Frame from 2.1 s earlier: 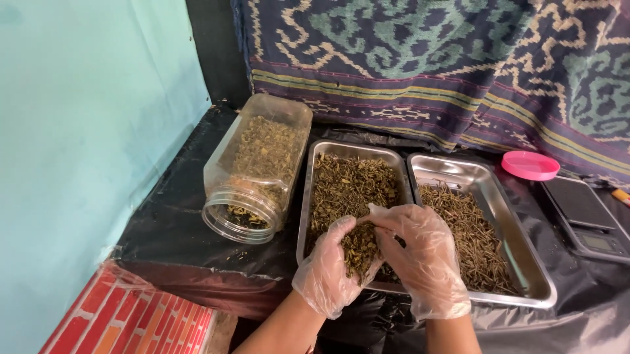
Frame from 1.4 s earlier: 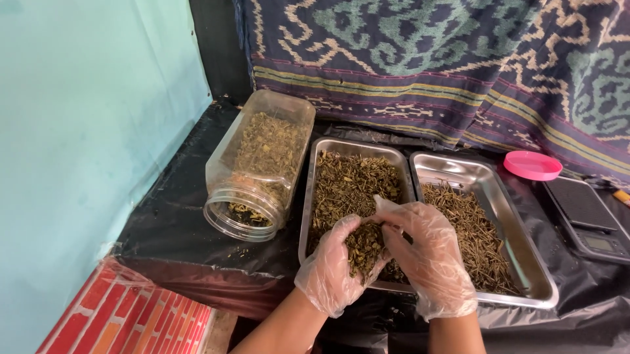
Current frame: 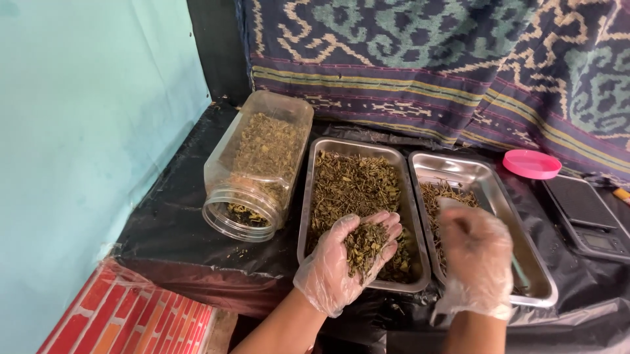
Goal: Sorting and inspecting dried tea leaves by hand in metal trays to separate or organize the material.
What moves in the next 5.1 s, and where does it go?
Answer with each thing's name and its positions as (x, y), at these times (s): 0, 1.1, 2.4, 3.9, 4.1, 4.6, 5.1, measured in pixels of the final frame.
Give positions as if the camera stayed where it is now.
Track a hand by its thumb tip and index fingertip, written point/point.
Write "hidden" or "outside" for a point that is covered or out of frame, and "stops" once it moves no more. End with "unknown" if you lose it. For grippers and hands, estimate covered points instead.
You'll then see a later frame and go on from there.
handful of dried tea leaves: (364, 246) (360, 250) (360, 249) (363, 230) (373, 218) (390, 228) (384, 233)
left hand: (356, 217)/(385, 214) (356, 217)/(357, 230) (362, 219)/(366, 225) (352, 205)/(369, 197) (365, 195)/(384, 185) (394, 182)/(402, 176) (406, 189)/(401, 163)
right hand: (442, 220)/(438, 219) (373, 228)/(366, 217) (379, 228)/(374, 226) (422, 215)/(398, 208) (408, 215)/(385, 199) (405, 218)/(389, 206) (396, 217)/(374, 208)

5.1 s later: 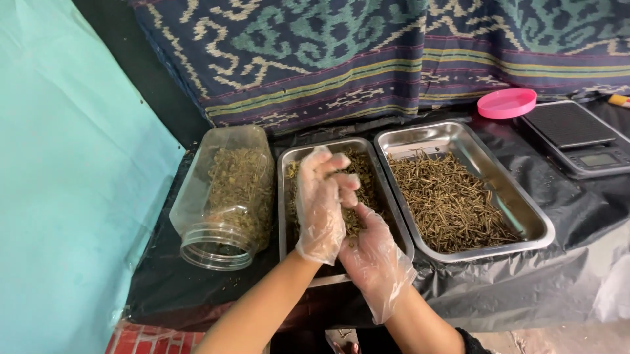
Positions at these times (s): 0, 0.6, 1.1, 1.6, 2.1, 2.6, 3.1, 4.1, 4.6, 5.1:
handful of dried tea leaves: (351, 222) (350, 225) (346, 225) (348, 225) (343, 233) (345, 232) (346, 225) (322, 234) (318, 236) (318, 244)
left hand: (332, 179)/(331, 155) (342, 161)/(359, 160) (344, 183)/(343, 139) (342, 205)/(327, 132) (351, 184)/(342, 143) (330, 182)/(354, 145) (301, 142)/(299, 158) (301, 219)/(319, 199) (300, 221)/(319, 195) (303, 215)/(325, 205)
right hand: (357, 203)/(336, 201) (359, 212)/(346, 212) (355, 207)/(341, 204) (355, 205)/(337, 210) (341, 205)/(330, 203) (338, 204)/(328, 200) (357, 205)/(341, 194) (323, 212)/(315, 187) (336, 225)/(320, 221) (321, 224)/(302, 216)

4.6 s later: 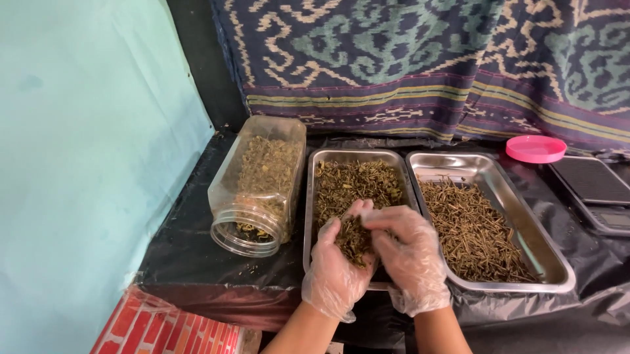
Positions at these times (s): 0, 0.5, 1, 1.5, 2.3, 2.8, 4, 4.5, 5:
handful of dried tea leaves: (353, 239) (354, 247) (356, 248) (357, 247) (363, 241) (366, 240) (344, 249) hidden hidden
left hand: (339, 221)/(361, 199) (346, 215)/(365, 211) (355, 226)/(360, 219) (346, 218)/(362, 211) (345, 217)/(371, 209) (347, 217)/(375, 207) (342, 217)/(344, 227) (235, 239)/(234, 260) (259, 160)/(267, 165)
right hand: (376, 231)/(363, 225) (365, 228)/(350, 216) (363, 226)/(353, 219) (368, 232)/(353, 217) (418, 223)/(422, 219) (395, 254)/(390, 234) (391, 243)/(391, 236) (389, 242)/(389, 236) (383, 243)/(385, 237)

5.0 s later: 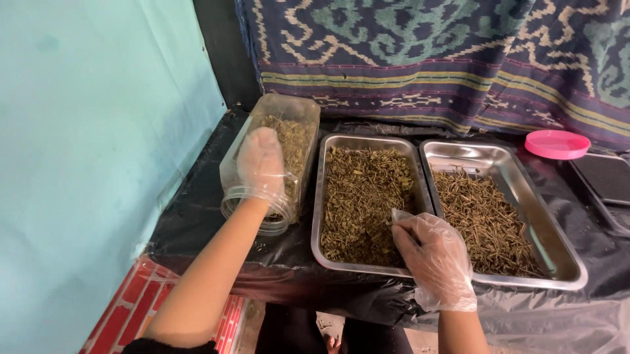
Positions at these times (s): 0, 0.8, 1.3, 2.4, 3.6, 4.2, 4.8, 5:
left hand: (273, 139)/(281, 144) (276, 143)/(288, 134) (270, 164)/(257, 154) (404, 190)/(395, 173) (384, 181)/(381, 192) (357, 184)/(353, 196) (368, 189)/(373, 170) (347, 185)/(354, 173)
right hand: (395, 229)/(398, 224) (394, 230)/(396, 222) (395, 229)/(395, 222) (395, 231)/(396, 224) (395, 230)/(397, 225) (390, 249)/(409, 253) (388, 239)/(392, 238) (394, 221)/(383, 213)

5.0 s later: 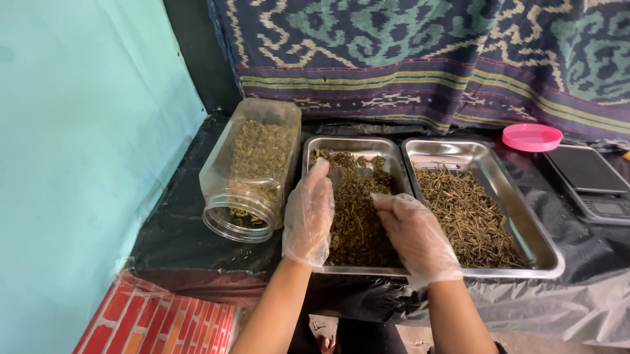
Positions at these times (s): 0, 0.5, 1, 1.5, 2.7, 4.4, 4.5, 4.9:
left hand: (329, 187)/(335, 175) (316, 191)/(318, 169) (325, 193)/(328, 166) (332, 197)/(334, 170) (342, 196)/(341, 176) (340, 181)/(343, 175) (340, 186)/(340, 177) (339, 187)/(341, 178)
right hand: (377, 221)/(366, 213) (356, 216)/(338, 199) (388, 217)/(378, 205) (367, 229)/(364, 222) (367, 214)/(363, 200) (437, 215)/(412, 203) (417, 215)/(379, 208) (398, 214)/(391, 203)

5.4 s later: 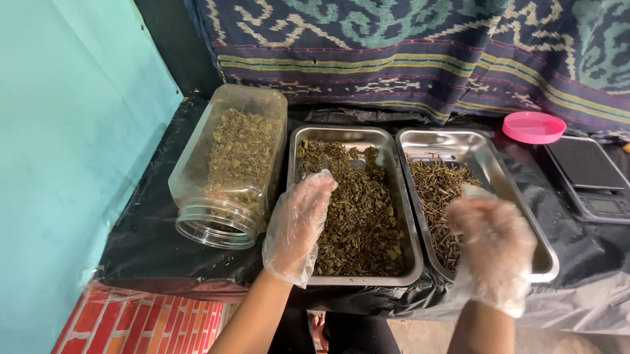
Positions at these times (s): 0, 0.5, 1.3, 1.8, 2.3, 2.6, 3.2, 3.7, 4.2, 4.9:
right hand: (459, 225)/(451, 208) (370, 240)/(356, 225) (390, 226)/(376, 219) (394, 221)/(384, 223) (471, 221)/(461, 205) (391, 236)/(391, 224) (367, 239)/(360, 223) (397, 229)/(397, 224) (428, 224)/(435, 197) (383, 220)/(379, 217)

